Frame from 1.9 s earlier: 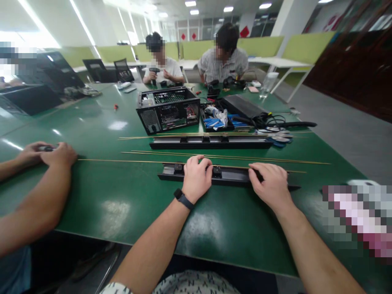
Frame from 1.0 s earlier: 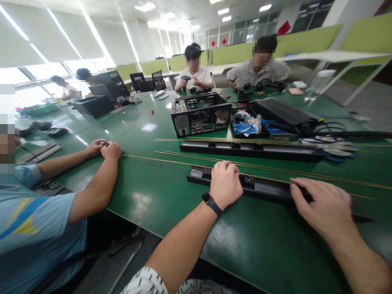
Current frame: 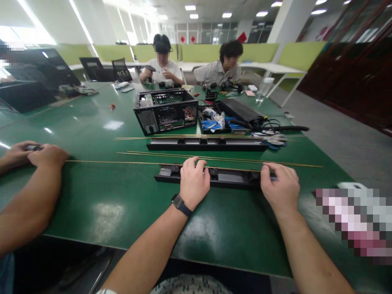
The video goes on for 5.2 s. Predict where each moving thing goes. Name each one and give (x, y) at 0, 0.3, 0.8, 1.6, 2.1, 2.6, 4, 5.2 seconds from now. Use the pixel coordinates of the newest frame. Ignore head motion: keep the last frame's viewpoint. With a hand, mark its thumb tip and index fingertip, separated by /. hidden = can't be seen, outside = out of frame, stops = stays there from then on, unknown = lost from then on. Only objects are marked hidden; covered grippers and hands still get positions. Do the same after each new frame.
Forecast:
thin brass rod: (178, 165) (169, 165) (169, 165) (177, 165) (182, 166) (186, 166) (198, 166) (198, 167)
left hand: (205, 169)/(206, 165) (205, 169)/(207, 166) (206, 171)/(210, 165) (207, 170)/(207, 165) (209, 171)/(208, 165) (212, 171)/(207, 163) (216, 173)/(209, 162) (219, 178)/(209, 163)
right hand: (265, 166)/(262, 165) (270, 168)/(266, 174) (261, 169)/(258, 172) (263, 168)/(261, 173) (266, 168)/(264, 173) (267, 167)/(266, 173) (269, 168)/(267, 174) (271, 169)/(269, 174)

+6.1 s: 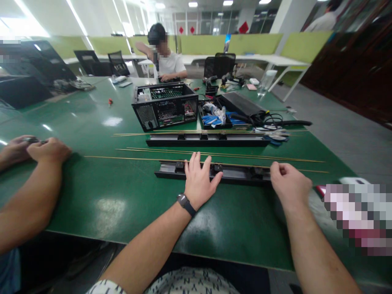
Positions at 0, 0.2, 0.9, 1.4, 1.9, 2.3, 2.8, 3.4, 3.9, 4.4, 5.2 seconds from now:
thin brass rod: (199, 163) (199, 163) (200, 163) (202, 163) (202, 164) (203, 163) (204, 163) (207, 164) (209, 164) (211, 163) (215, 164)

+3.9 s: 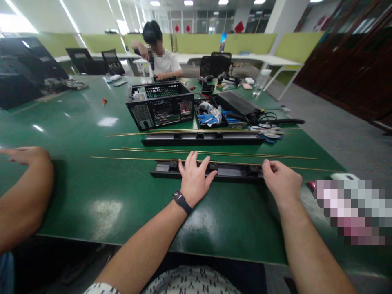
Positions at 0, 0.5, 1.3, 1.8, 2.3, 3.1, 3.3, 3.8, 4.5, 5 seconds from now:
thin brass rod: (205, 163) (207, 162) (211, 162) (213, 163) (218, 163) (221, 163) (223, 163) (229, 163) (232, 163) (237, 163)

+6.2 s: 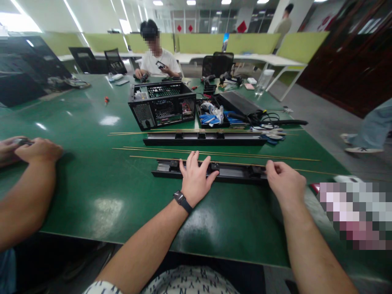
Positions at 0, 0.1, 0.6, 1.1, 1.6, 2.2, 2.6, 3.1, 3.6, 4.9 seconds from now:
thin brass rod: (245, 165) (245, 165) (248, 165) (253, 166) (258, 166) (257, 166) (253, 166) (252, 166) (253, 166) (259, 166)

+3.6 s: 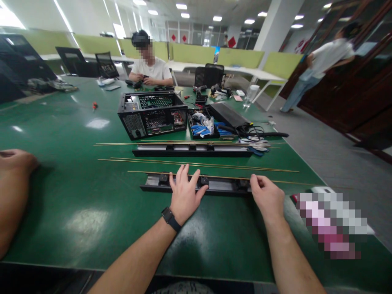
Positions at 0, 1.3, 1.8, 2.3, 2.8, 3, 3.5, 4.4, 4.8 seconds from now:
thin brass rod: (240, 178) (246, 178) (250, 178) (253, 178) (255, 179) (256, 179) stops
right hand: (253, 176)/(250, 180) (254, 175)/(254, 180) (255, 175)/(255, 180) (257, 175)/(256, 180) (255, 176)/(255, 181) (258, 176)/(257, 182) (257, 176)/(257, 181) (255, 175)/(255, 180) (259, 176)/(259, 180)

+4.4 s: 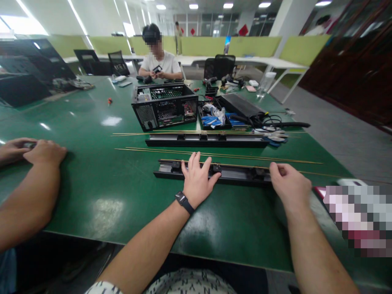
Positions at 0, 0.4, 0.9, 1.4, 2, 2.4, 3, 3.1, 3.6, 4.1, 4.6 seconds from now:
thin brass rod: (276, 169) (276, 169) (276, 169) (277, 169) (277, 169) (278, 169) (278, 169) (278, 170) (275, 168) (269, 169) (262, 167)
right hand: (272, 165)/(272, 170) (277, 165)/(276, 171) (277, 165)/(276, 171) (278, 166)/(277, 172) (280, 166)/(279, 171) (282, 166)/(280, 170) (282, 166)/(280, 171) (281, 166)/(279, 170) (268, 164)/(269, 167) (267, 164)/(266, 169) (266, 163)/(265, 168)

